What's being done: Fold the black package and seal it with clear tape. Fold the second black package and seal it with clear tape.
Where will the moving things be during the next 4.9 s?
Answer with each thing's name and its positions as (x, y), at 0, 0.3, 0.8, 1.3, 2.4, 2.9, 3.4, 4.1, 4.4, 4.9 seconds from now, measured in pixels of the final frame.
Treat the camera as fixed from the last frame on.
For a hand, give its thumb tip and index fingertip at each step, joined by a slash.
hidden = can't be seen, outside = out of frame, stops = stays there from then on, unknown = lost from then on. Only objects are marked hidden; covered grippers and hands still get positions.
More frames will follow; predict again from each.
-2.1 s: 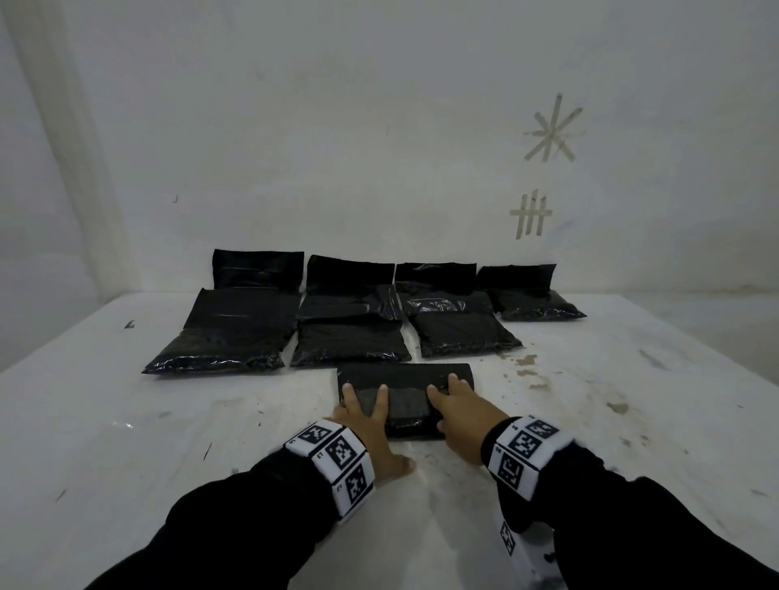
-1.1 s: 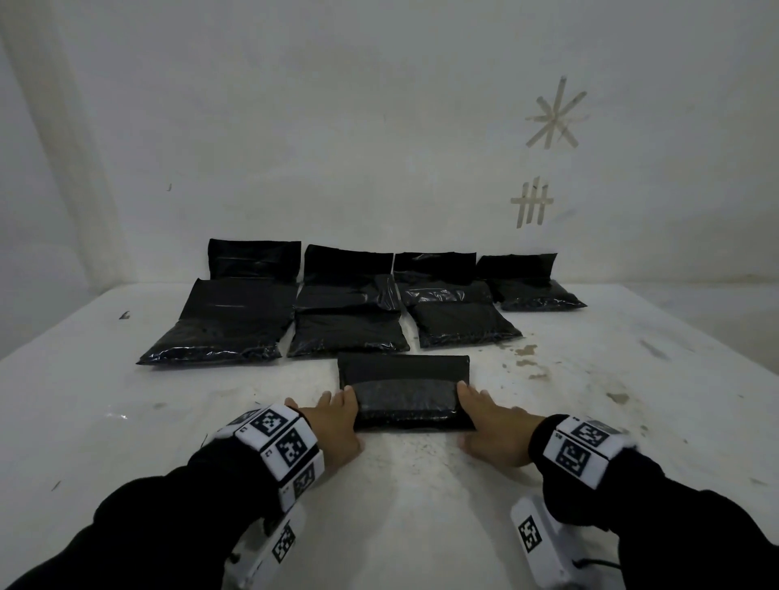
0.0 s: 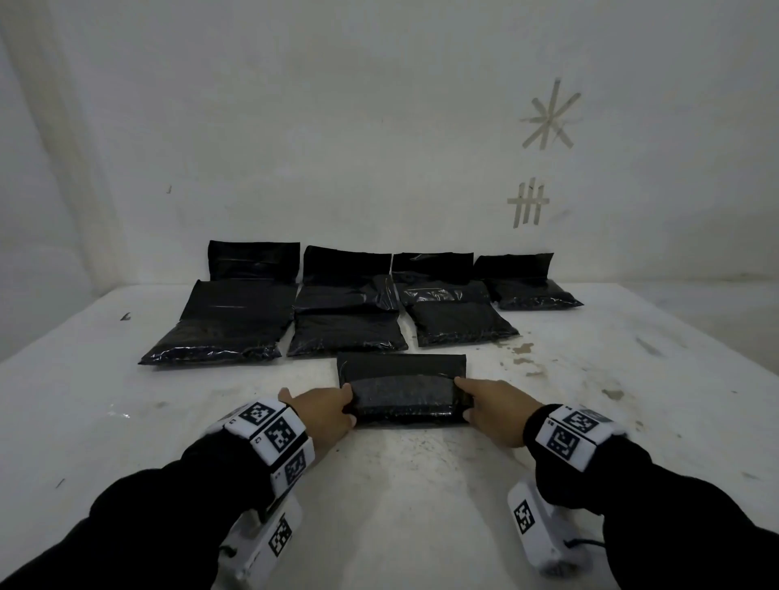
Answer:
black plastic package: (405, 389) (405, 390) (408, 388) (505, 307) (544, 320) (565, 321) stops
black plastic package: (458, 320) (458, 320) (458, 320) (458, 320) (458, 320) (467, 300) (455, 281) (375, 412) (381, 412) (383, 397)
left hand: (353, 413)/(350, 388) (347, 409)/(345, 397) (366, 422)/(357, 396) (485, 334)/(480, 311) (520, 316)/(504, 302) (447, 330)/(420, 310) (435, 313)/(416, 276) (363, 436)/(357, 397) (342, 371)/(317, 374) (338, 350)/(324, 356)
right hand: (463, 411)/(456, 378) (462, 409)/(453, 375) (452, 399)/(456, 371) (540, 310)/(557, 303) (567, 310)/(566, 297) (467, 324)/(475, 315) (467, 309)/(478, 279) (408, 437)/(415, 399) (433, 372)/(447, 365) (438, 358)/(447, 358)

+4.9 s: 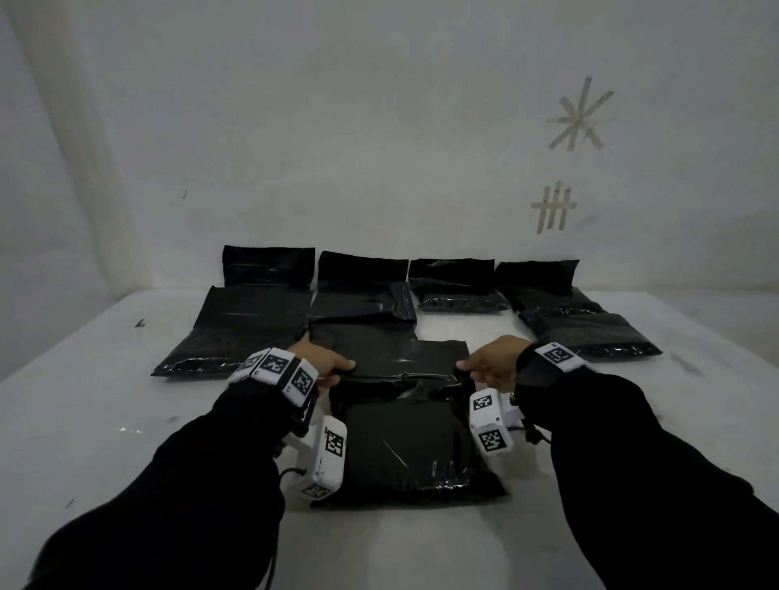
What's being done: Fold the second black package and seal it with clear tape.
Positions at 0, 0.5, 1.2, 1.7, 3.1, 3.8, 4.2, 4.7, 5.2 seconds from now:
black plastic package: (404, 426) (402, 420) (401, 417) (401, 417) (402, 418) (406, 421) (404, 427) (406, 429) (410, 441)
left hand: (354, 365)/(339, 372) (336, 342)/(331, 344) (333, 338)/(332, 336) (333, 331)/(332, 330) (340, 337)/(335, 337) (339, 348)/(345, 353) (334, 354)/(348, 364) (344, 368)/(354, 371) (344, 391)/(355, 397)
right hand: (460, 375)/(468, 375) (462, 346)/(471, 354) (461, 336)/(470, 349) (465, 332)/(457, 348) (466, 335)/(460, 351) (471, 353)/(463, 361) (473, 364)/(454, 369) (473, 366)/(457, 369) (480, 386)/(465, 389)

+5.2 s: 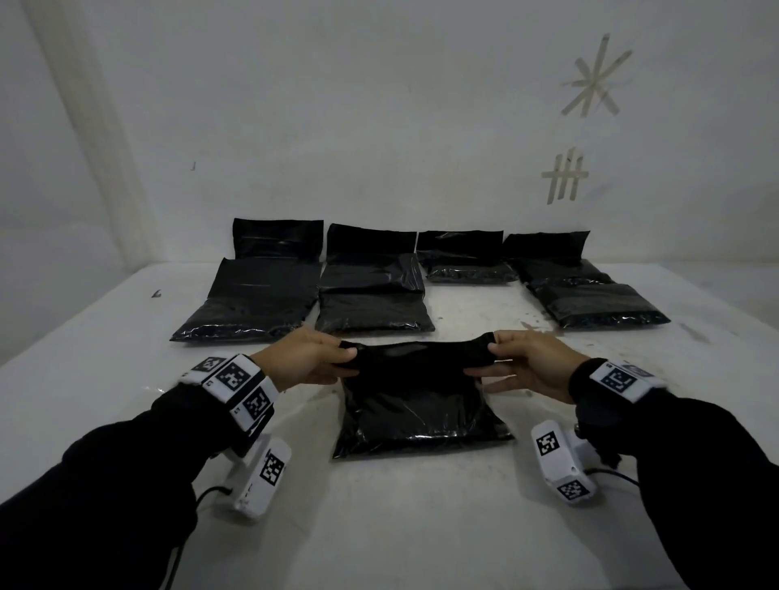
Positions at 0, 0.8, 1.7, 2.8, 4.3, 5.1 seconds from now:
black plastic package: (419, 399) (420, 415) (414, 393) (417, 395) (415, 386) (417, 386)
left hand: (355, 353)/(365, 359) (350, 414)/(357, 404) (356, 394)/(358, 388) (373, 404)/(365, 390) (406, 408)/(423, 374) (401, 404)/(418, 378)
right hand: (487, 350)/(473, 352) (493, 412)/(489, 403) (477, 396)/(473, 385) (464, 416)/(474, 401) (444, 411)/(414, 378) (452, 411)/(417, 383)

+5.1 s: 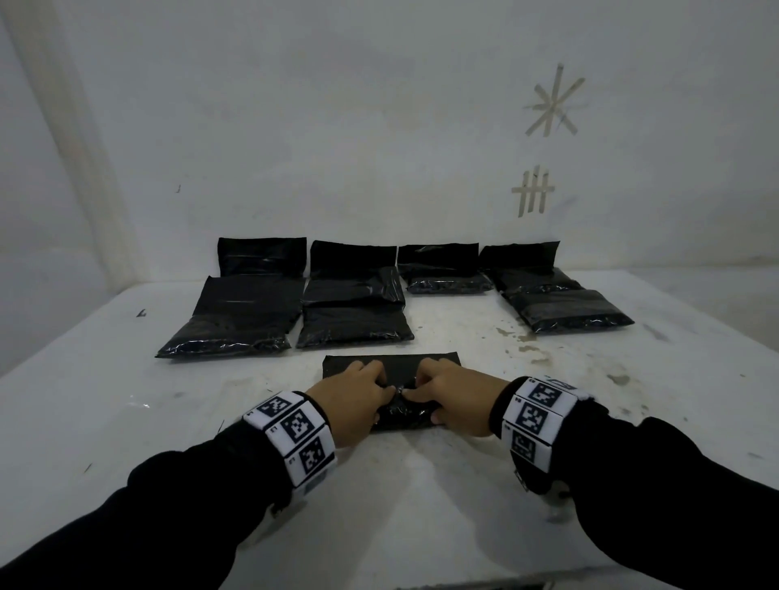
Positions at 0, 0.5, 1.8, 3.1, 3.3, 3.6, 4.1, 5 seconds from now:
black plastic package: (396, 391) (407, 390) (460, 367) (411, 388) stops
strip of clear tape: hidden hidden hidden (460, 342) (449, 335) (449, 344) (435, 366) (425, 372)
left hand: (381, 408)/(397, 384) (393, 405)/(415, 376) (422, 386)/(443, 375) (428, 331)/(428, 369) (426, 370)/(414, 387) (399, 361)/(394, 373) (383, 361)/(387, 366) (370, 362)/(376, 365)
right hand: (429, 413)/(396, 388) (435, 404)/(410, 395) (546, 376)/(537, 369) (481, 270)/(478, 270) (481, 278)/(481, 280) (503, 316)/(509, 316) (491, 352)/(492, 346) (479, 361)/(476, 360)

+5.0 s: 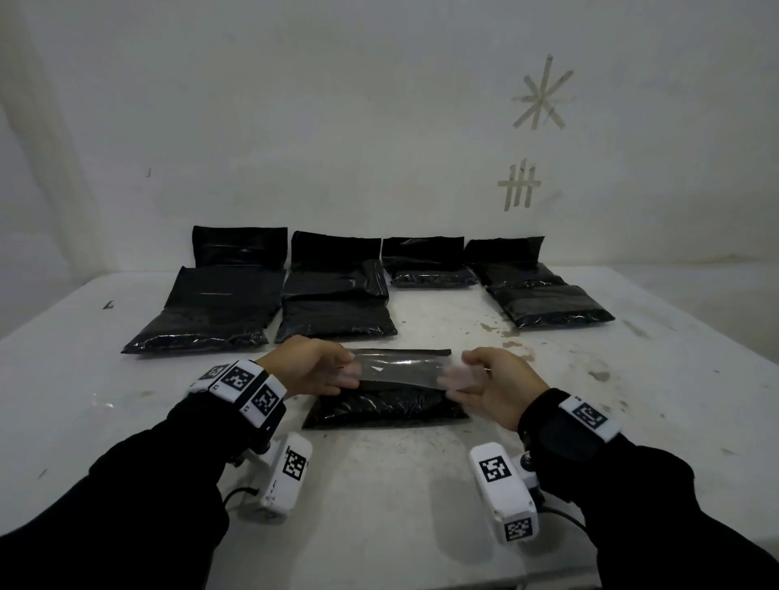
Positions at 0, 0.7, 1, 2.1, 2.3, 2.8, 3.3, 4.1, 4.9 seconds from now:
black plastic package: (388, 392) (388, 392) (388, 392) (388, 392) (388, 392) (370, 391) (371, 393) (376, 395) (372, 388)
strip of clear tape: (408, 370) (394, 369) (393, 372) (386, 386) (384, 389) (386, 391) (386, 393) (387, 392) (390, 384)
left hand: (351, 359)/(357, 362) (342, 369)/(338, 374) (342, 377)/(337, 378) (328, 387)/(323, 388) (327, 387)/(321, 389) (330, 391)/(312, 397) (332, 391)/(293, 356) (334, 390)/(321, 400) (336, 385)/(325, 394)
right hand: (463, 358)/(460, 357) (462, 358)/(465, 362) (461, 360)/(466, 365) (443, 386)/(463, 373) (446, 388)/(465, 375) (446, 395)/(463, 379) (441, 392)/(460, 383) (437, 391)/(449, 398) (442, 383)/(444, 392)

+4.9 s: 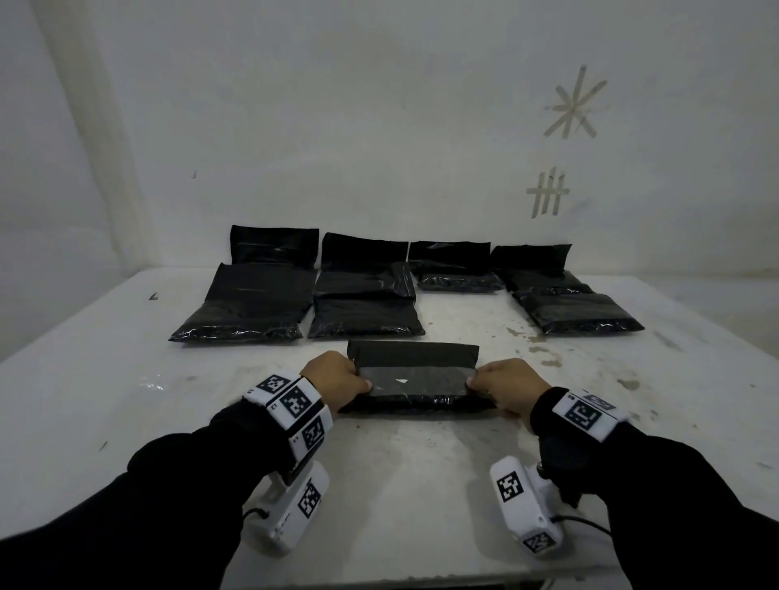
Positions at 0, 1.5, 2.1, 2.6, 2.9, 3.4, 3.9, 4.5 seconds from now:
left hand: (367, 380)/(356, 388) (399, 395)/(370, 351) (423, 428)/(383, 360) (423, 420)/(382, 360) (424, 417)/(394, 356) (436, 431)/(407, 364) (445, 437)/(414, 363) (450, 450)/(421, 359)
right hand: (470, 383)/(471, 391) (482, 377)/(476, 366) (439, 413)/(466, 365) (452, 416)/(460, 352) (447, 415)/(450, 366) (443, 416)/(439, 363) (437, 424)/(428, 363) (428, 445)/(423, 362)

